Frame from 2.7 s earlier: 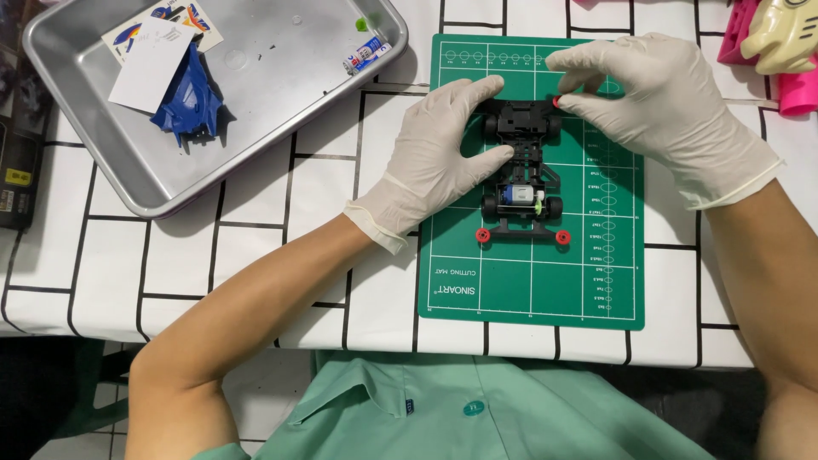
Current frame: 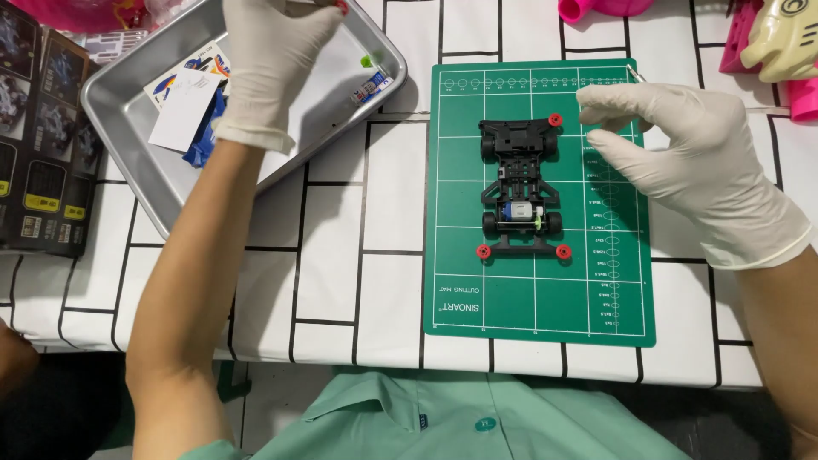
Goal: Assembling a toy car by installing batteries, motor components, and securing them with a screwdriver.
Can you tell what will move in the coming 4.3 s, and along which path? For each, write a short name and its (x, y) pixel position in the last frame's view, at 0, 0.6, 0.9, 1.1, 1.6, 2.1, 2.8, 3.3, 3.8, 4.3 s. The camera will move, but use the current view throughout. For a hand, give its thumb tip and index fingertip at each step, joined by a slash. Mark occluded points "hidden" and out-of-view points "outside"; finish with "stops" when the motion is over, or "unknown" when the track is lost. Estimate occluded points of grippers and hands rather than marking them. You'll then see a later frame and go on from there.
red guide roller: (341, 8) (485, 166) (496, 180) (500, 183) (504, 181) (513, 128) (479, 124) stops
left hand: (352, 20)/(346, 5) (482, 168)/(487, 123) (492, 182)/(497, 124) (496, 187)/(498, 124) (492, 181)/(498, 124) (487, 155)/(462, 88) (485, 149)/(472, 87) (480, 149)/(473, 99) (475, 147)/(468, 85) (468, 147)/(467, 83)
right hand: (589, 131)/(586, 101) (516, 166)/(525, 141) (503, 177)/(509, 152) (502, 177)/(506, 155) (506, 170)/(503, 150) (516, 130)/(503, 81) (487, 117)/(449, 89) (488, 110)/(448, 89) stops

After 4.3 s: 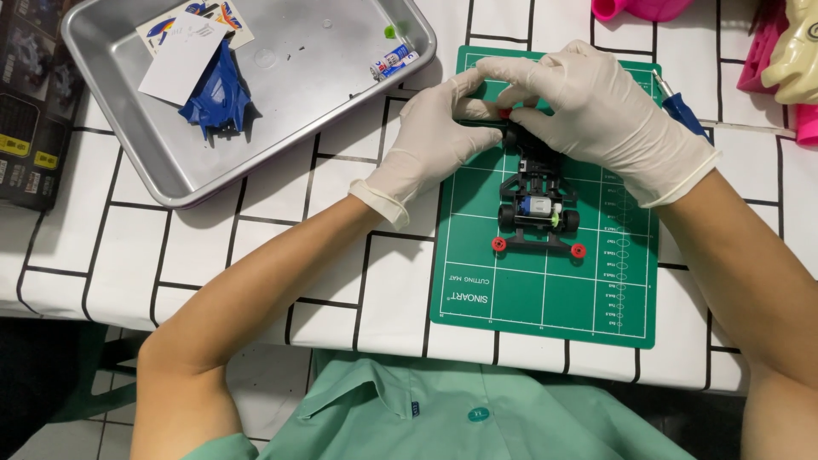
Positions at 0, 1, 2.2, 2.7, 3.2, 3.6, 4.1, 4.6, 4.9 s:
left hand: (494, 136)/(499, 69) (489, 136)/(501, 93) (480, 129)/(498, 73) (484, 129)/(490, 75) (483, 129)/(483, 70) (484, 130)/(488, 67) (483, 128)/(489, 72) (485, 128)/(480, 69) (485, 129)/(491, 69)
right hand: (523, 99)/(483, 70) (524, 94)/(466, 75) (521, 101)/(479, 62) (511, 109)/(473, 61) (509, 115)/(475, 55) (510, 115)/(474, 57) (510, 114)/(476, 54) (511, 109)/(475, 52) (520, 110)/(476, 65)

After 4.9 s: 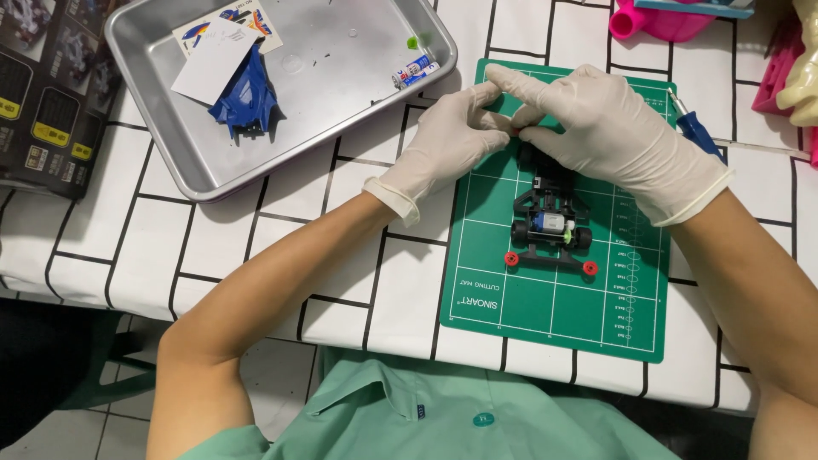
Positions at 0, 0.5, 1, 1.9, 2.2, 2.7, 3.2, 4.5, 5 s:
blue-handled screwdriver: (694, 128) (694, 128) (694, 128) (694, 128) (694, 128) (699, 133) (711, 124) (666, 178) (653, 180)
left hand: (501, 140)/(509, 83) (490, 131)/(494, 69) (497, 125)/(501, 57) (302, 55)/(314, 41) (300, 69)/(313, 62) (312, 41)/(326, 35) (354, 34)/(361, 24) (554, 181)/(573, 134) (558, 183)/(571, 126)
right hand: (536, 123)/(495, 78) (588, 89)/(587, 3) (731, 105)/(735, 73) (715, 118)/(735, 91) (703, 140)/(731, 104) (689, 137)/(705, 119) (703, 129)/(693, 121) (641, 184)/(624, 160) (625, 192)/(613, 165)

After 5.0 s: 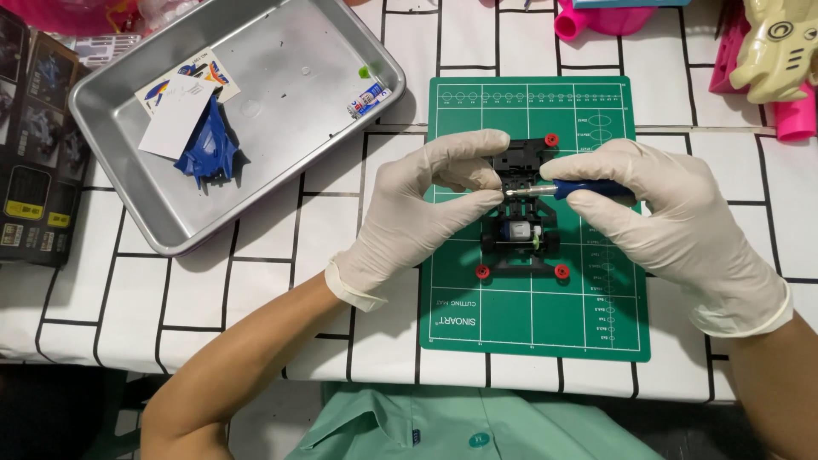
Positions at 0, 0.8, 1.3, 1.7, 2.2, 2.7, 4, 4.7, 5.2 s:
small metal screw: hidden hidden hidden hidden (499, 190) (506, 199) (512, 206) stops
left hand: (500, 195)/(501, 140) (503, 197)/(502, 140) (504, 197)/(502, 142) (504, 197)/(505, 146) (498, 192)/(500, 139) (504, 204)/(509, 151) (516, 214)/(515, 156) (515, 215)/(516, 157) (522, 224)/(515, 160)
right hand: (570, 195)/(554, 169) (569, 196)/(553, 170) (569, 195)/(554, 170) (570, 202)/(551, 174) (571, 184)/(595, 154) (562, 193)/(592, 156) (565, 202)/(605, 144) (567, 202)/(604, 148) (576, 197)/(620, 144)

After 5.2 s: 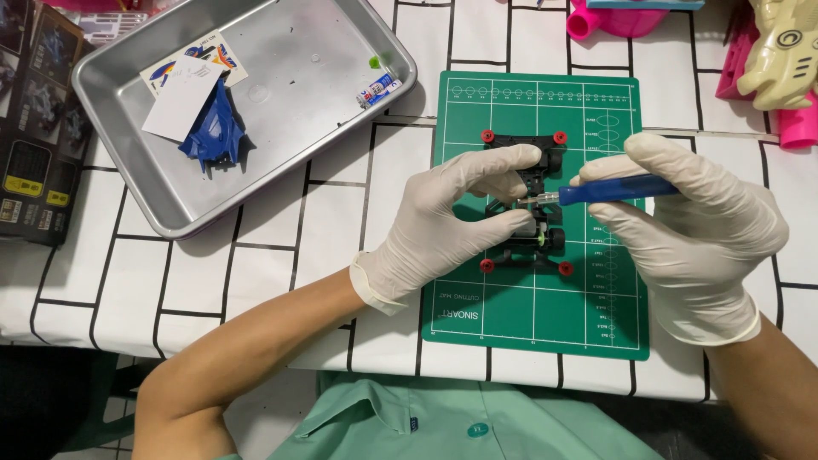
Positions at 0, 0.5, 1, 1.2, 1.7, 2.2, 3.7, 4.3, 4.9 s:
blue-handled screwdriver: (598, 192) (601, 189) (602, 190) (601, 188) (611, 187) (523, 245) (505, 256) (502, 259) (494, 263)
small metal screw: (521, 201) (524, 201) (526, 202) (526, 201) (525, 208) (483, 262) hidden hidden hidden
left hand: (531, 220)/(528, 155) (524, 209)/(528, 155) (520, 203)/(527, 155) (519, 205)/(527, 156) (506, 198)/(509, 180) (478, 263)/(475, 252) (485, 271)/(491, 267) stops
right hand: (586, 194)/(634, 142) (590, 196)/(639, 139) (592, 195)/(638, 139) (591, 198)/(638, 141) (598, 198)/(652, 130) (524, 242)/(526, 199) (512, 253)/(506, 221) (524, 237)/(502, 226) (508, 245)/(493, 244)

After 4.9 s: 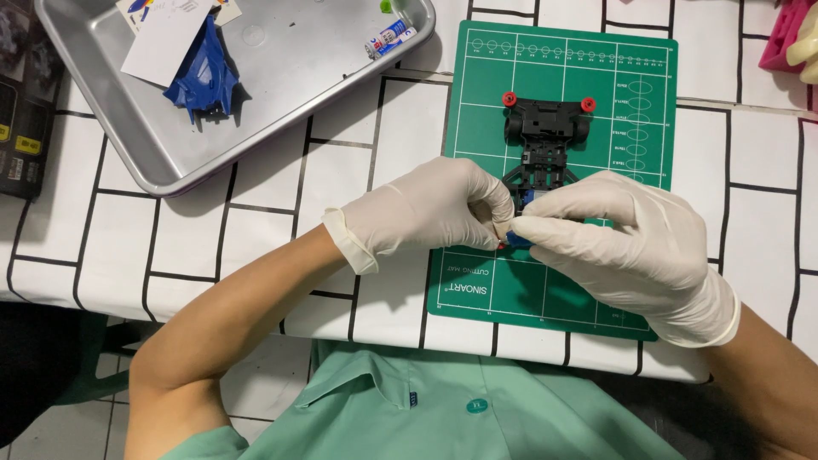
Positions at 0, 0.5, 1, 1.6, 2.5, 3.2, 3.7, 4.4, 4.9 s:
blue-handled screwdriver: (518, 238) (519, 239) (513, 242) (514, 242) (511, 246) (518, 246) (556, 233) (652, 178) (691, 145)
left hand: (496, 245)/(502, 242) (497, 244)/(502, 242) (495, 243)/(500, 243) (496, 244)/(500, 243) (497, 245)/(503, 240) (499, 244)/(504, 241) (499, 245)/(503, 246) (499, 230)/(493, 225) (272, 22)/outside
right hand: (533, 220)/(521, 218) (534, 229)/(525, 220) (535, 240)/(518, 223) (537, 241)/(522, 226) (534, 242)/(514, 231) (532, 240)/(512, 222) (551, 227)/(560, 188) (651, 190)/(681, 116) (694, 148)/(734, 77)

